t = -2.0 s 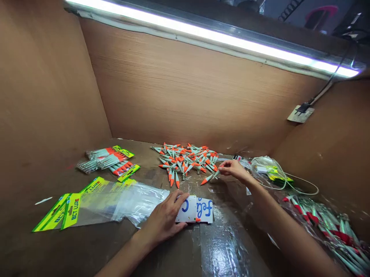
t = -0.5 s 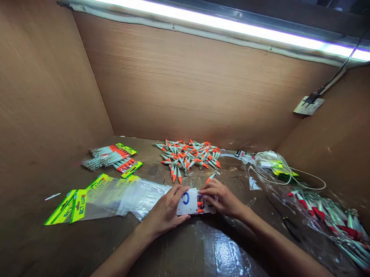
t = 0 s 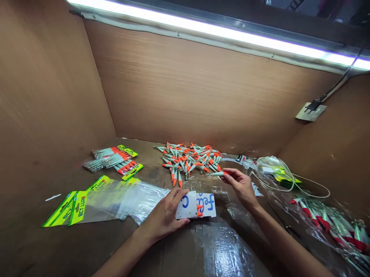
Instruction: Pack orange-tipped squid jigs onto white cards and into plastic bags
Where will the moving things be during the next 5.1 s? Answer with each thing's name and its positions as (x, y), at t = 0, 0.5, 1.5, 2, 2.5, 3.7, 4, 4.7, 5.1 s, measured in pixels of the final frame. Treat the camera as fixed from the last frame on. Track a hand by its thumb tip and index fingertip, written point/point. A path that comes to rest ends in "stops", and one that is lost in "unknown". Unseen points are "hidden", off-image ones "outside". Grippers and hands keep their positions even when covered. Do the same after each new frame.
white folded card with blue lettering: (195, 205) (195, 203) (196, 208) (197, 210) (198, 208) (199, 215) (201, 220) (202, 209) (200, 209)
orange-tipped squid jig: (199, 211) (199, 208) (199, 212) (201, 215) (203, 214) (202, 220) (205, 225) (207, 216) (206, 215)
orange-tipped squid jig: (218, 174) (212, 189) (199, 205) (200, 208) (205, 208) (202, 214) (204, 219) (211, 211) (209, 210)
orange-tipped squid jig: hidden hidden (192, 166) (210, 174) (209, 199) (202, 205) (205, 209) (207, 202) (206, 204)
orange-tipped squid jig: hidden hidden hidden hidden hidden (198, 164) (205, 170) (225, 192) (218, 201)
left hand: (185, 219)/(191, 192) (186, 216)/(191, 190) (185, 223)/(191, 194) (187, 224)/(193, 195) (188, 222)/(194, 194) (188, 232)/(195, 199) (191, 238)/(197, 202) (191, 223)/(198, 196) (190, 222)/(198, 196)
right hand: (225, 175)/(222, 169) (220, 189)/(216, 186) (195, 165)/(192, 166) (214, 180)/(210, 178) (219, 199)/(216, 199) (200, 164)/(203, 161) (209, 170)/(211, 173) (236, 195)/(231, 193) (229, 203)/(225, 202)

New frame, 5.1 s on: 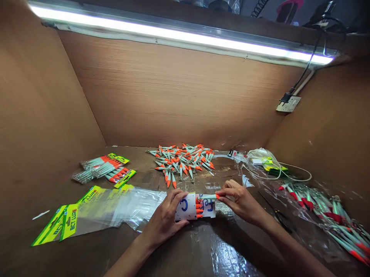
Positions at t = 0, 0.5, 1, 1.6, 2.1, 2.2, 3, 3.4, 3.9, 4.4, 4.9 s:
white folded card with blue lettering: (194, 207) (193, 211) (194, 214) (183, 218) (203, 207) (204, 206) (202, 207) (202, 207) (202, 207) (202, 207) (204, 210)
clear plastic bag with yellow header: (91, 216) (91, 216) (91, 216) (91, 216) (82, 226) (84, 223) (184, 211) (182, 215) (184, 220) (186, 235) (182, 215)
orange-tipped squid jig: (209, 197) (201, 201) (199, 202) hidden hidden hidden hidden hidden hidden hidden hidden
left hand: (184, 220)/(190, 195) (186, 225)/(191, 198) (189, 230)/(191, 203) (134, 200)/(140, 184) (108, 205)/(109, 192) (107, 200)/(107, 195) (191, 208)/(189, 178) (183, 208)/(181, 184) (184, 205)/(182, 207) (189, 210)/(186, 212) (180, 199)/(182, 206)
right hand: (219, 197)/(216, 197) (204, 201)/(204, 200) (199, 203)/(200, 202) (187, 242)/(175, 203) (219, 231)/(214, 236) (218, 231)/(214, 233) (202, 207)/(201, 196) (205, 215)/(199, 211) (206, 204)/(207, 206) (205, 208)/(203, 211) (206, 205)/(209, 185)

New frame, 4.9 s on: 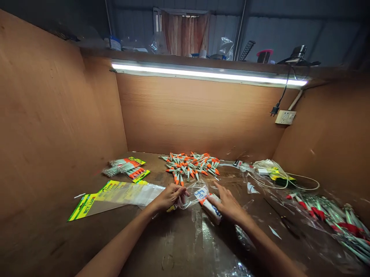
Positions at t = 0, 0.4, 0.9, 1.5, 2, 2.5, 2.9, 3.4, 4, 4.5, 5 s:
white folded card with blue lettering: (208, 204) (217, 198) (209, 211) (210, 214) (208, 212) (203, 216) (205, 214) (206, 216) (204, 189) (171, 156) (162, 152)
clear plastic bag with yellow header: (188, 198) (186, 198) (189, 208) (183, 209) (184, 210) (184, 209) (191, 209) (180, 213) (193, 203) (192, 174) (188, 170)
left hand: (187, 187)/(189, 198) (185, 191)/(183, 202) (190, 204)/(193, 197) (203, 217)/(207, 200) (198, 203)/(200, 205) (198, 197)/(200, 189) (195, 219)/(199, 195) (211, 239)/(208, 198) (215, 205)/(209, 179) (195, 169)/(183, 154) (176, 160)/(177, 145)
right hand: (209, 198)/(213, 184) (222, 208)/(219, 187) (222, 223)/(211, 192) (221, 223)/(209, 193) (218, 221)/(209, 190) (215, 225)/(202, 200) (215, 227)/(209, 215) (211, 227)/(205, 217) (221, 205)/(228, 175) (221, 197)/(224, 177) (219, 203)/(218, 181)

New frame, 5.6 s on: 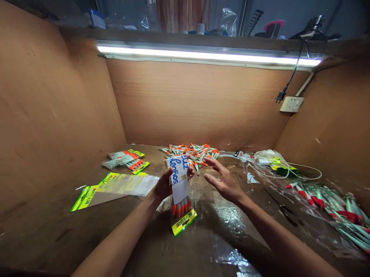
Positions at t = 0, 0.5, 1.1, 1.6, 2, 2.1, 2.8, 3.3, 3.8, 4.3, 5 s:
white folded card with blue lettering: (179, 177) (185, 162) (230, 171) stops
clear plastic bag with yellow header: (182, 206) (178, 206) (180, 207) (188, 204) (199, 217) (200, 217) (202, 217) (203, 210) stops
left hand: (173, 167)/(188, 159) (160, 162)/(187, 163) (166, 160)/(188, 159) (187, 176)/(198, 180) (198, 202)/(200, 192) (199, 203)/(200, 195) (201, 207)/(200, 208) (201, 220)/(206, 208) (202, 223)/(207, 203) (207, 225)/(207, 205) (206, 223)/(206, 204)
right hand: (206, 175)/(204, 159) (186, 155)/(184, 144) (196, 183)/(189, 177) (199, 183)/(200, 186) (219, 201)/(218, 205) (221, 199)/(220, 203) (216, 198)/(214, 197) (218, 200)/(216, 199) (219, 199)/(217, 199) (220, 202)/(220, 202) (219, 200)/(217, 197)

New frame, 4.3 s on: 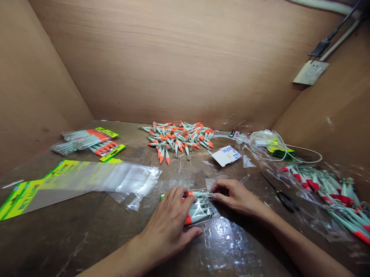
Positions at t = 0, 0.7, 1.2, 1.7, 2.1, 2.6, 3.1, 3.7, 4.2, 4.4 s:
clear plastic bag with yellow header: (194, 209) (192, 209) (193, 207) (194, 208) (193, 207) (194, 208) (185, 233) (198, 209) stops
left hand: (198, 229)/(199, 202) (197, 226)/(198, 201) (196, 222)/(200, 195) (197, 224)/(197, 196) (198, 223)/(194, 203) (203, 225)/(196, 204) (192, 204)/(190, 204) (196, 191)/(191, 191) (200, 200)/(198, 189) (201, 200)/(198, 193)
right hand: (214, 196)/(214, 196) (213, 193)/(211, 189) (211, 193)/(208, 193) (211, 193)/(209, 192) (210, 193)/(208, 193) (210, 193)/(201, 191) (208, 194)/(200, 178) (202, 201)/(196, 197) (205, 196)/(200, 195) (206, 196)/(199, 195)

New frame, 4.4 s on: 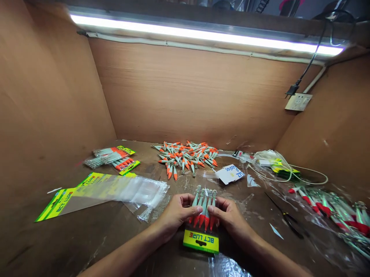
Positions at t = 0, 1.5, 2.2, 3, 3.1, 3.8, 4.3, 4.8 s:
clear plastic bag with yellow header: (203, 218) (201, 217) (195, 237) (197, 222) (198, 223) (196, 225) (194, 228) (194, 233)
left hand: (204, 209)/(203, 205) (204, 211)/(197, 211) (194, 195)/(198, 192) (186, 187)/(189, 182) (189, 189)/(192, 183) (189, 190)/(192, 184) (190, 193)/(190, 197) (192, 196)/(190, 200)
right hand: (209, 207)/(204, 208) (208, 189)/(210, 192) (198, 195)/(191, 188) (264, 165)/(260, 163) (260, 168)/(253, 163) (262, 158)/(255, 154) (198, 194)/(200, 197) (202, 200)/(200, 200)

